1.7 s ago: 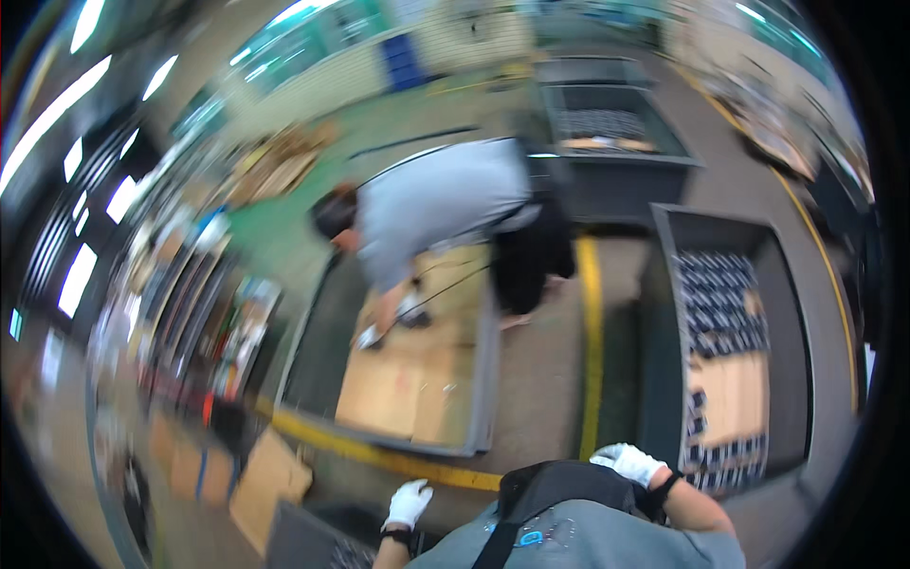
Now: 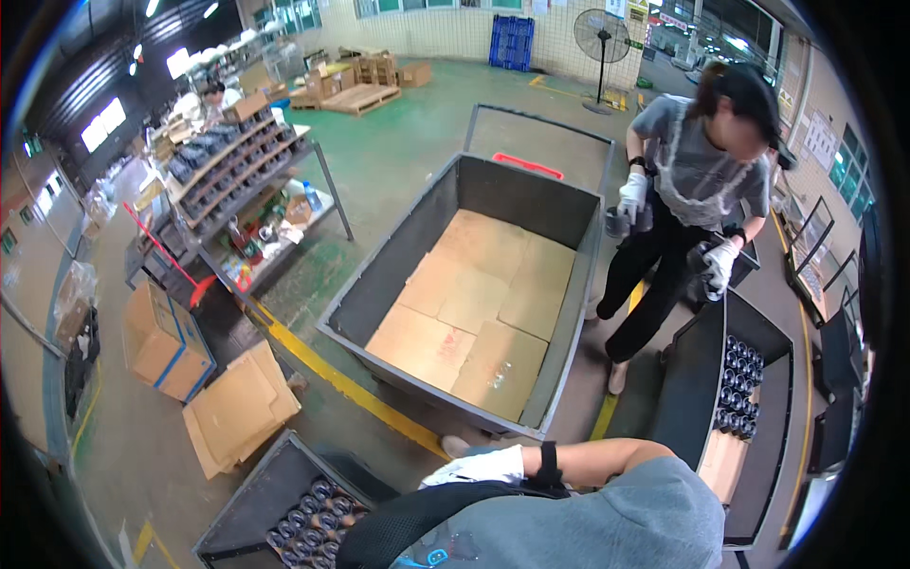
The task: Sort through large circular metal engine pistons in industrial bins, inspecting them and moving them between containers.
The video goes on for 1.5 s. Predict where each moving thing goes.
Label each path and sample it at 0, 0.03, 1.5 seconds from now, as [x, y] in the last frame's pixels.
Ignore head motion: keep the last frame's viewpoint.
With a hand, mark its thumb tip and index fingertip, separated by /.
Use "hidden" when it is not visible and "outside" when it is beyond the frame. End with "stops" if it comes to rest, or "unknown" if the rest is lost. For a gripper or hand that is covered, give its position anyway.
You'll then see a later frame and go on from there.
left hand: outside outside [244, 396]/[248, 399]
right hand: [444, 476]/[427, 486] [439, 472]/[423, 486] [379, 366]/[392, 370]

